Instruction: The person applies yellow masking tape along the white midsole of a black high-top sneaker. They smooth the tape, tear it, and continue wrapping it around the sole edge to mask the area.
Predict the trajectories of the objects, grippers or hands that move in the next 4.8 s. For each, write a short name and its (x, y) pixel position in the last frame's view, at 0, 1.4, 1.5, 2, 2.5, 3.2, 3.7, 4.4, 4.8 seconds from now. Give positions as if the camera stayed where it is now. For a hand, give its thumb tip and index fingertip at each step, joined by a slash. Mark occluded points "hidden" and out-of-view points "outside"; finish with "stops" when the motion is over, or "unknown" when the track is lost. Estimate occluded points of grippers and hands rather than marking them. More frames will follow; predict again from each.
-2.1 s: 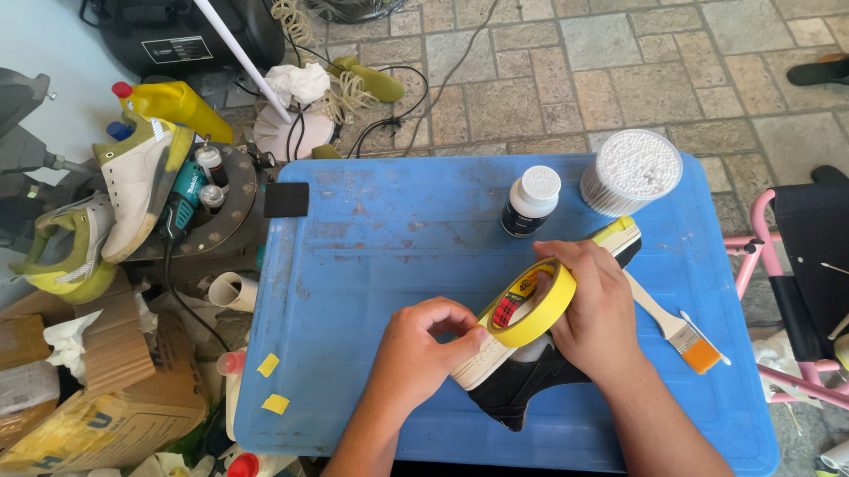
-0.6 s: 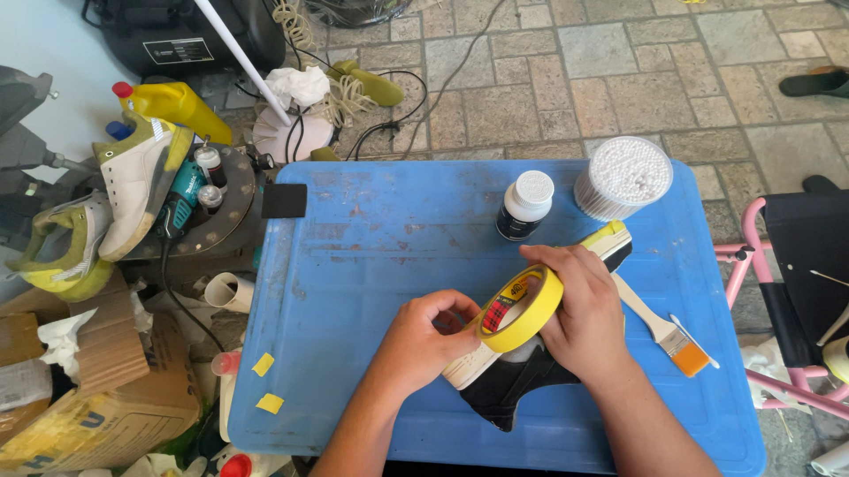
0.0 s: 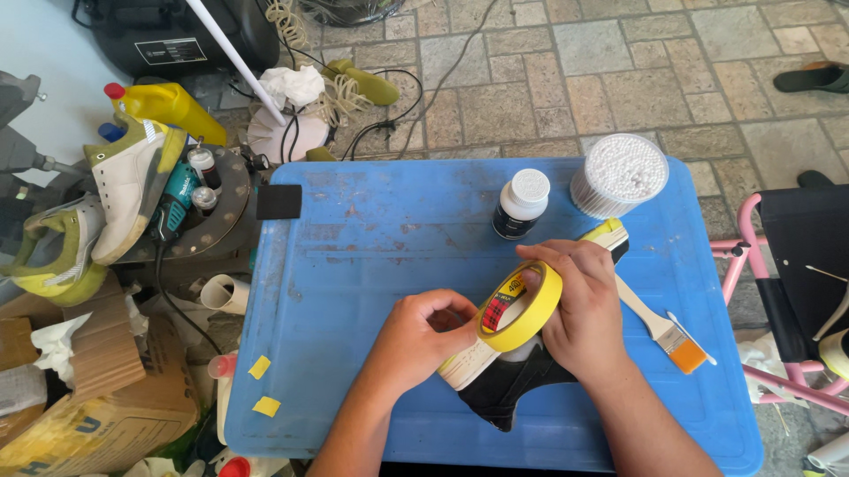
yellow masking tape roll: (519, 306) (509, 324) (509, 322) (494, 313) (482, 311) stops
black high-top sneaker with white midsole: (525, 358) (497, 353) (495, 356) (480, 358) (490, 343) stops
left hand: (482, 325)/(476, 324) (469, 411)/(425, 311) (463, 416)/(415, 302) (437, 343)/(459, 276) (440, 351)/(448, 317) stops
right hand: (525, 272)/(523, 250) (523, 293)/(526, 275) (523, 290)/(524, 274) (507, 285)/(520, 264) (565, 326)/(570, 283) (606, 273)/(595, 258) (601, 272)/(596, 258) (601, 267)/(604, 257) (598, 269)/(585, 267)

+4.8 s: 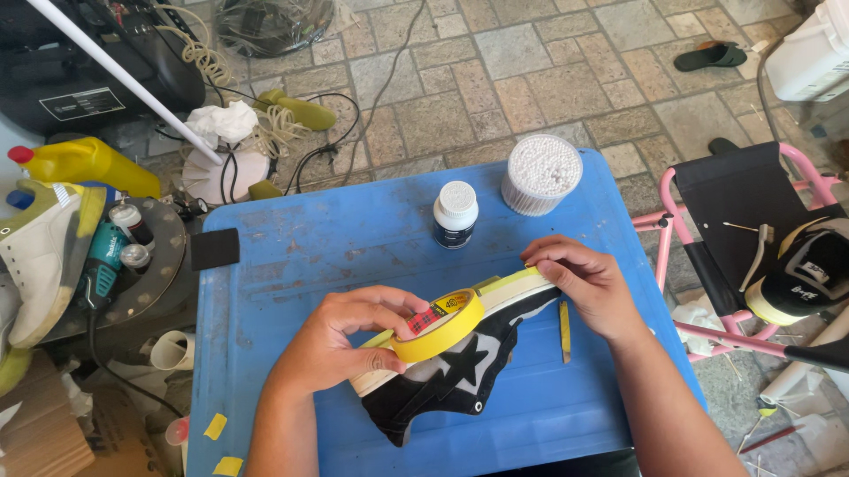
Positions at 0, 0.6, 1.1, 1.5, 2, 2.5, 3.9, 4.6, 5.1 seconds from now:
yellow masking tape roll: (438, 326) (440, 326) (449, 319) (459, 319) (460, 315) (458, 315) (467, 326) stops
black high-top sneaker with white midsole: (455, 355) (457, 356) (451, 362) (452, 362) (453, 359) (454, 361) (454, 372) stops
left hand: (403, 371)/(408, 338) (408, 372)/(412, 338) (416, 364)/(418, 334) (405, 347)/(417, 308) (406, 335)/(411, 324) (409, 339)/(413, 330) (416, 344)/(416, 336) (415, 350)/(416, 336) (417, 344)/(421, 332)
right hand: (543, 266)/(532, 266) (544, 263)/(529, 265) (483, 336)/(480, 275) (475, 295)/(470, 287) (467, 299)/(483, 279) (453, 310)/(482, 274) (471, 292)/(491, 278) (470, 295)/(489, 284) (473, 295)/(493, 285)

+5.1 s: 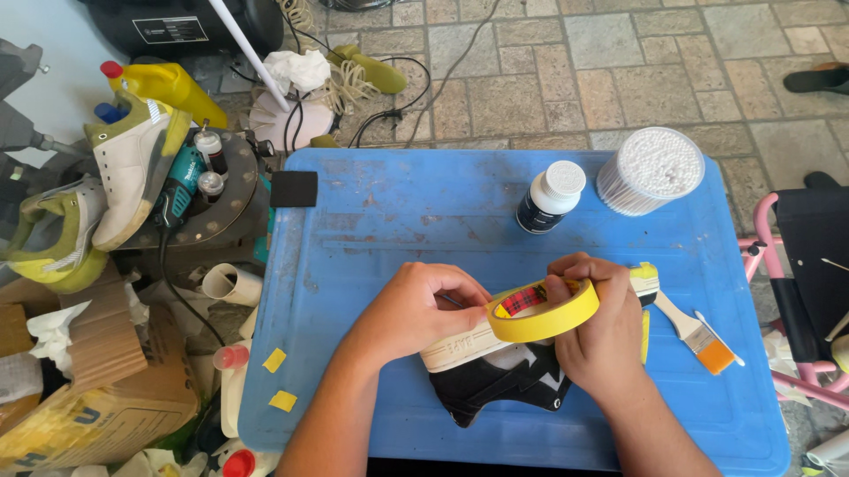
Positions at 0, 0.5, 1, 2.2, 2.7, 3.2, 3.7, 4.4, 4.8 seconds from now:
right hand: (552, 278)/(580, 270) (560, 276)/(591, 270) (562, 277)/(591, 269) (565, 278)/(595, 269) (566, 278)/(580, 257) (569, 274)/(574, 259) (570, 276)/(576, 265) stops

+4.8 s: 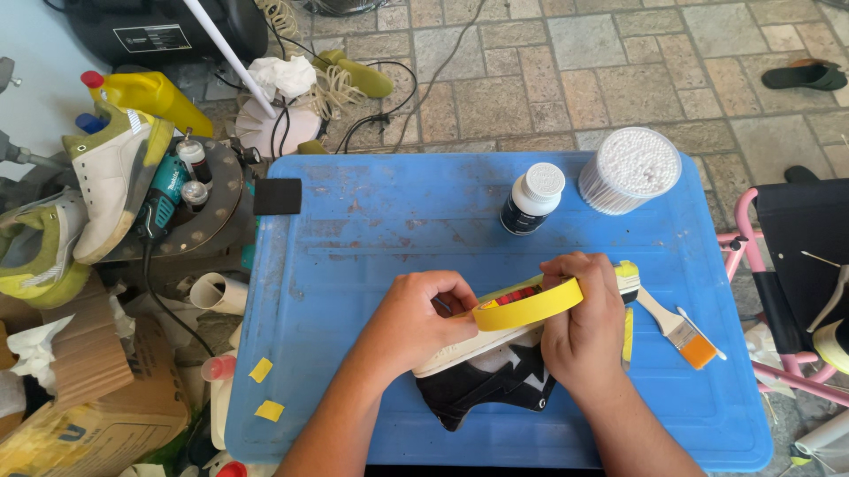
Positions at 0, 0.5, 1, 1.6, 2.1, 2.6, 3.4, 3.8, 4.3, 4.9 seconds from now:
yellow masking tape roll: (528, 303) (517, 291) (508, 285) (517, 286) (528, 299) (533, 302) (554, 318) stops
left hand: (475, 326)/(472, 313) (496, 324)/(494, 296) (488, 324)/(487, 296) (498, 336)/(499, 294) (476, 308)/(477, 300) (484, 312)/(482, 305) (490, 320)/(488, 313) stops
right hand: (553, 282)/(554, 267) (598, 325)/(649, 260) (632, 363)/(658, 296) (532, 283)/(537, 259) (540, 271)/(540, 262) (550, 273)/(549, 269) (573, 281)/(569, 270) stops

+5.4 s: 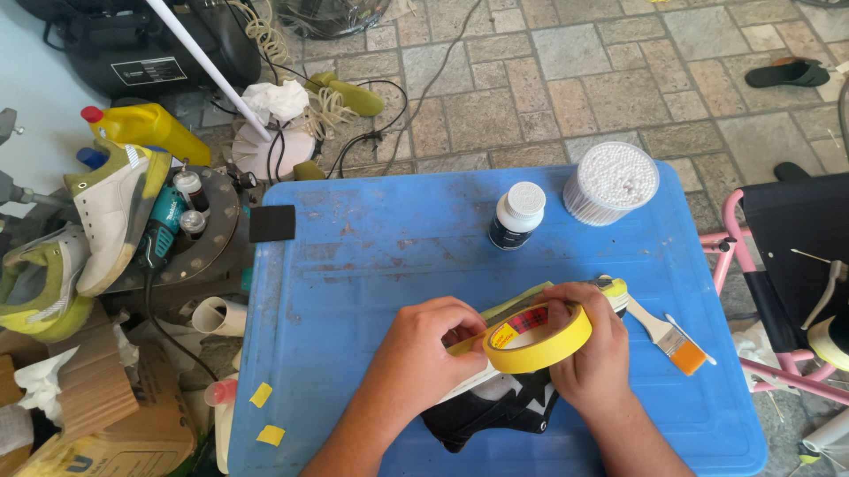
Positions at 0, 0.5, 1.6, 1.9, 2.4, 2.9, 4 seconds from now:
right hand: (556, 301)/(555, 292) (552, 302)/(556, 292) (543, 308)/(571, 296) (544, 307)/(570, 295) (540, 305)/(567, 295) (540, 305)/(565, 295) (549, 303)/(575, 275)

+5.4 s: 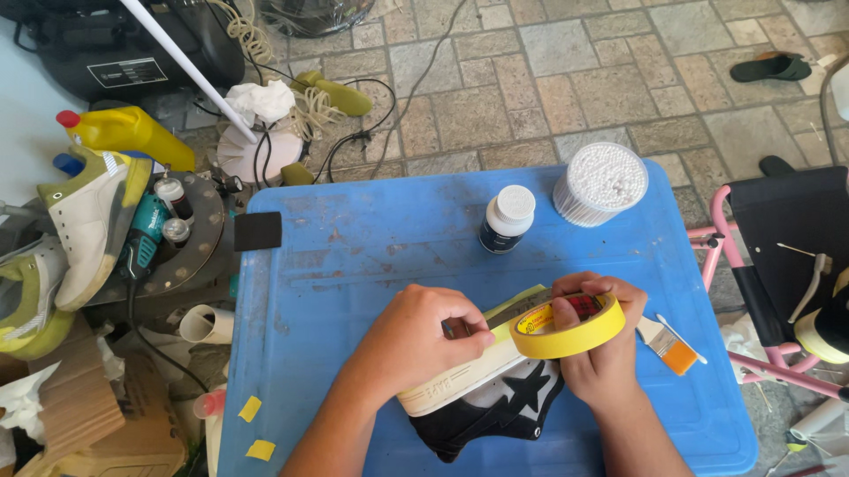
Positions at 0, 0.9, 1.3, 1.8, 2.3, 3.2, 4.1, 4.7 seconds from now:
yellow masking tape roll: (568, 326) (562, 328) (564, 328) (550, 336) (553, 338) (559, 343) (561, 339) (556, 337)
left hand: (486, 342)/(479, 332) (486, 347)/(476, 335) (484, 342)/(480, 329) (485, 344)/(478, 334) (486, 345)/(481, 335) (486, 347)/(480, 338) (479, 361)/(481, 338) (490, 340)/(478, 334)
right hand: (561, 302)/(592, 288) (557, 301)/(588, 289) (560, 302)/(590, 290) (548, 308)/(574, 276) (553, 307)/(574, 282) (561, 308)/(586, 300) stops

